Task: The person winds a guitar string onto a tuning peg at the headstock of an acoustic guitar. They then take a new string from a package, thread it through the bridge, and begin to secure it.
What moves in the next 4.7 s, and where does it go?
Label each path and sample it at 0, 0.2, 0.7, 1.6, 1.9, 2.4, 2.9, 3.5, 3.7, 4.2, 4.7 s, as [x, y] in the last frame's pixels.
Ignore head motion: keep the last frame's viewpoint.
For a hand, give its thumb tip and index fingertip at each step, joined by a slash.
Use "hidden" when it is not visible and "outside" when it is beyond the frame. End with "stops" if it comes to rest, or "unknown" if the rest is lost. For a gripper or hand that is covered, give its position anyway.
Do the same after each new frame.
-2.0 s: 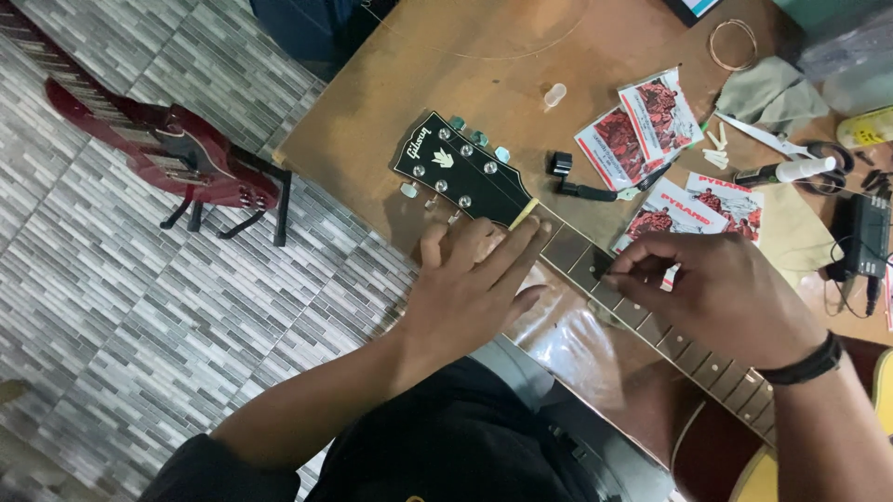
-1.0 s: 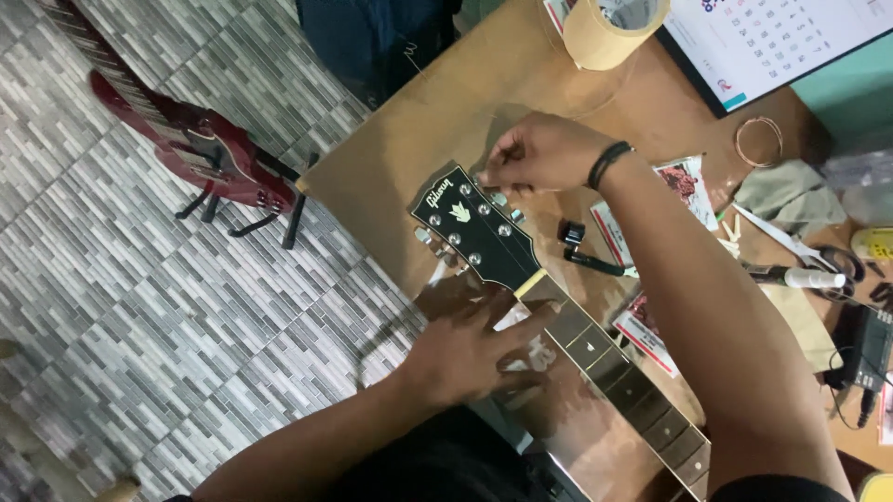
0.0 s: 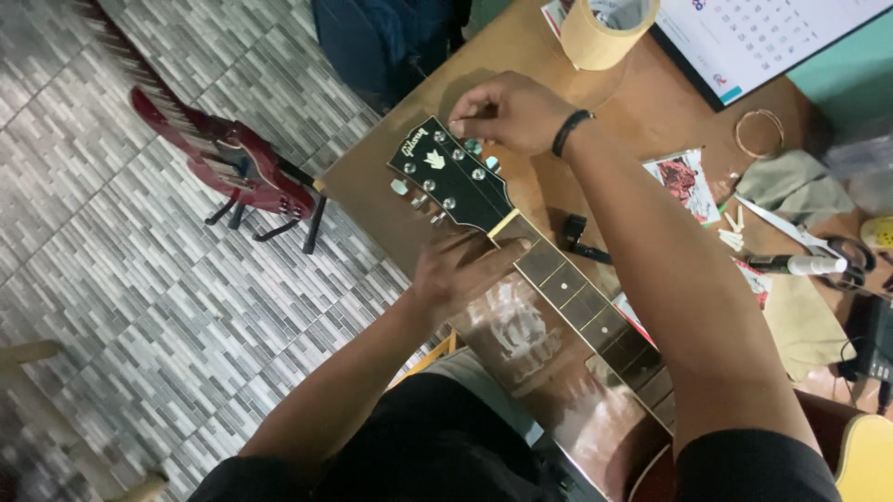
left hand: [517, 241]/[522, 239] [522, 241]/[526, 245] [525, 240]/[528, 241] [521, 241]/[525, 240] [512, 255]/[531, 246] [513, 253]/[531, 247] [509, 245]/[529, 244] [518, 253]/[532, 242] [516, 253]/[535, 247] [519, 264]/[531, 247] [530, 269]/[543, 246]
right hand: [450, 128]/[451, 131] [447, 121]/[469, 143] [457, 123]/[475, 141] [453, 116]/[474, 139] [455, 122]/[462, 133] [456, 129]/[486, 152] [442, 129]/[479, 148] [455, 107]/[484, 145] [456, 119]/[481, 152] [461, 124]/[467, 131] [482, 135]/[496, 142]

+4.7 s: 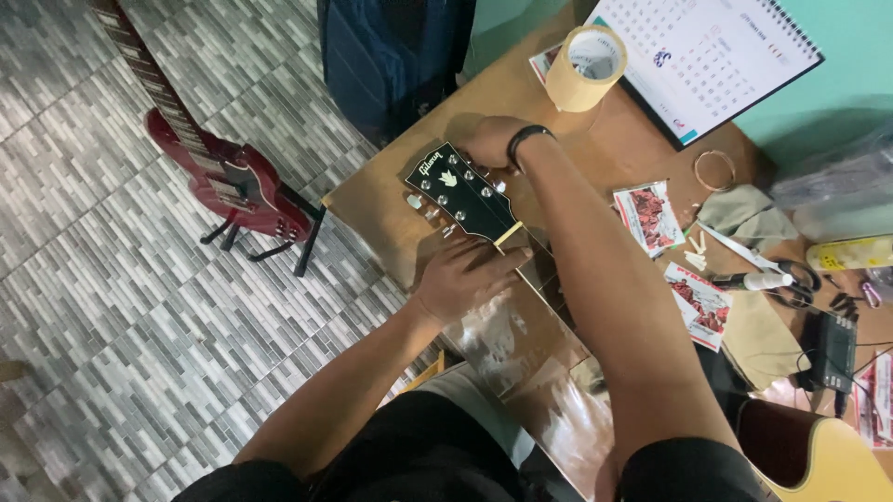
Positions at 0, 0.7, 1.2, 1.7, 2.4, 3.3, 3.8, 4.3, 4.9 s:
left hand: [521, 274]/[532, 252] [532, 284]/[531, 251] [523, 291]/[532, 250] [523, 292]/[530, 255] [535, 300]/[529, 258] [541, 296]/[534, 248] [546, 304]/[537, 249] [545, 303]/[534, 251] [535, 306]/[532, 254]
right hand: [476, 163]/[488, 170] [466, 153]/[472, 155] [469, 163]/[485, 168] [470, 152]/[488, 168] [473, 161]/[474, 150] [468, 147]/[484, 164] [467, 152]/[490, 173] [474, 146]/[479, 157] [483, 162]/[497, 173]

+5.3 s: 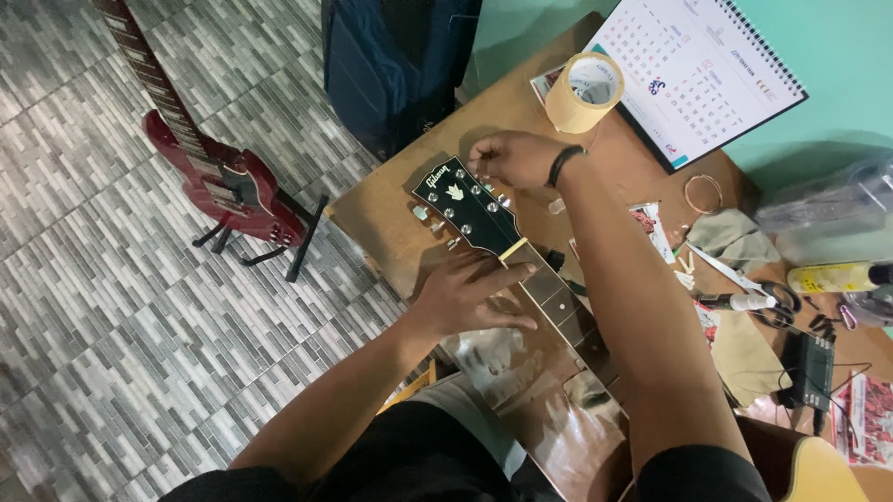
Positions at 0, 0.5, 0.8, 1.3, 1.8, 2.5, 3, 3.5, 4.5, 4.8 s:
right hand: [476, 163]/[476, 173] [473, 163]/[492, 188] [475, 168]/[485, 186] [484, 171]/[498, 189] [484, 170]/[499, 190] [476, 172]/[502, 183] [479, 172]/[476, 172] [473, 163]/[498, 188] [480, 170]/[486, 180] [480, 168]/[482, 172]

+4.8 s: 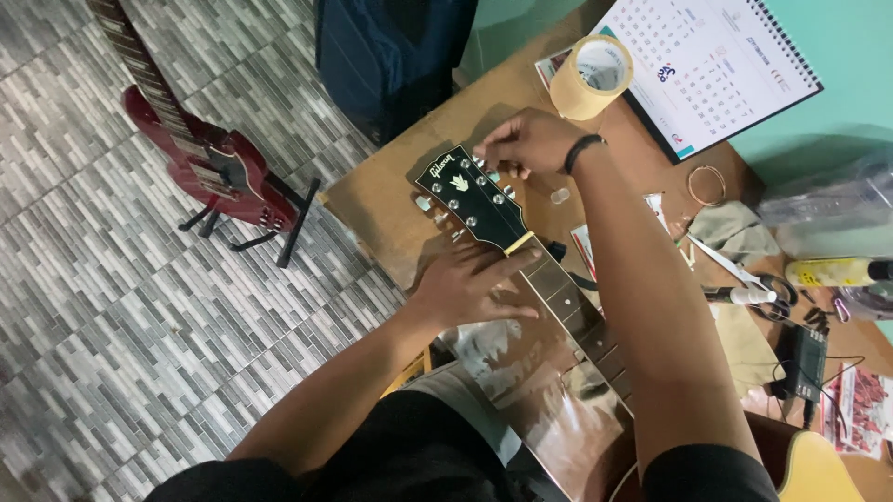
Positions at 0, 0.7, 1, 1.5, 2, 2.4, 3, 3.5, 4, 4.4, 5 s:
right hand: [482, 157]/[483, 161] [466, 148]/[488, 172] [487, 155]/[491, 169] [482, 153]/[494, 172] [490, 160]/[490, 156] [531, 224]/[530, 218] [544, 237]/[537, 214] [487, 150]/[499, 174] [487, 163]/[481, 158] [481, 151]/[491, 169] [472, 153]/[492, 175]

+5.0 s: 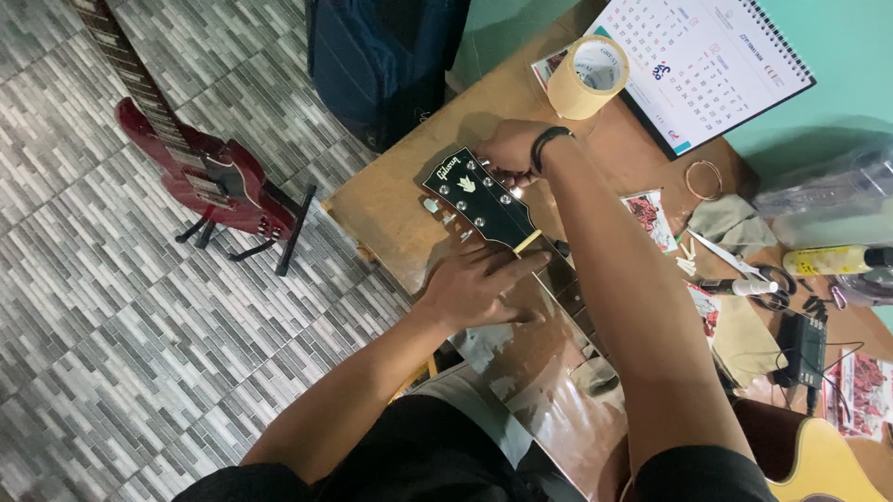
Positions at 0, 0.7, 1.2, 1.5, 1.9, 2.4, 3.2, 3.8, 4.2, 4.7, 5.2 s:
red and white Pyramid string packet: [643, 312] [643, 312] [643, 312] [643, 312] [643, 312] [643, 312] [643, 312] [647, 318] [744, 347] [881, 388] outside
red and white Pyramid string packet: [705, 310] [705, 310] [705, 310] [705, 310] [705, 310] [705, 310] [705, 310] [705, 310] [709, 321] [714, 334] [710, 321]
left hand: [548, 315]/[554, 252] [555, 314]/[559, 244] [553, 320]/[554, 252] [517, 267]/[551, 255] [500, 267]/[550, 259] [544, 318]/[544, 258] [547, 316]/[550, 261] [560, 327]/[562, 267] [546, 312]/[553, 251] [697, 359]/[708, 334] [700, 332]/[707, 332]
right hand: [473, 154]/[493, 176] [490, 156]/[488, 165] [480, 155]/[502, 174] [491, 170]/[506, 181] [483, 164]/[507, 181] [488, 169]/[502, 182] [582, 178]/[589, 175] [648, 331]/[677, 311] [763, 350]/[762, 340] [892, 401]/outside outside

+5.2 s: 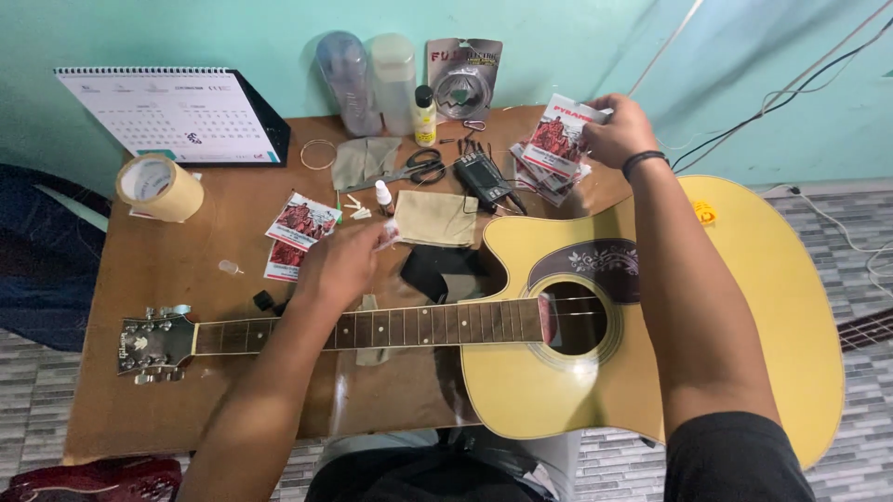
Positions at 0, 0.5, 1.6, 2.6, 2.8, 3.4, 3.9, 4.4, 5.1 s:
red and white Pyramid string packet: [562, 135] [534, 170] stops
red and white Pyramid string packet: [386, 234] [388, 221] [380, 320] [403, 337] [413, 355] [494, 244] [509, 158] stops
coiled guitar string: hidden hidden hidden [446, 333] [445, 336] [377, 312] [378, 307] [455, 380] [455, 397]
left hand: [372, 253]/[383, 246] [363, 217]/[366, 209] [321, 323]/[333, 327] [364, 313]/[380, 309] [368, 346]/[411, 339] [332, 288]/[388, 288] [353, 271]/[386, 319] [450, 357]/[435, 403] [430, 379]/[423, 416]
right hand: [578, 136]/[582, 112] [528, 147]/[531, 131] [441, 315]/[428, 303] [470, 304]/[472, 304] [444, 302]/[449, 300] [535, 247]/[534, 204] [572, 144]/[602, 114] [466, 359]/[453, 346] [487, 363]/[488, 325]

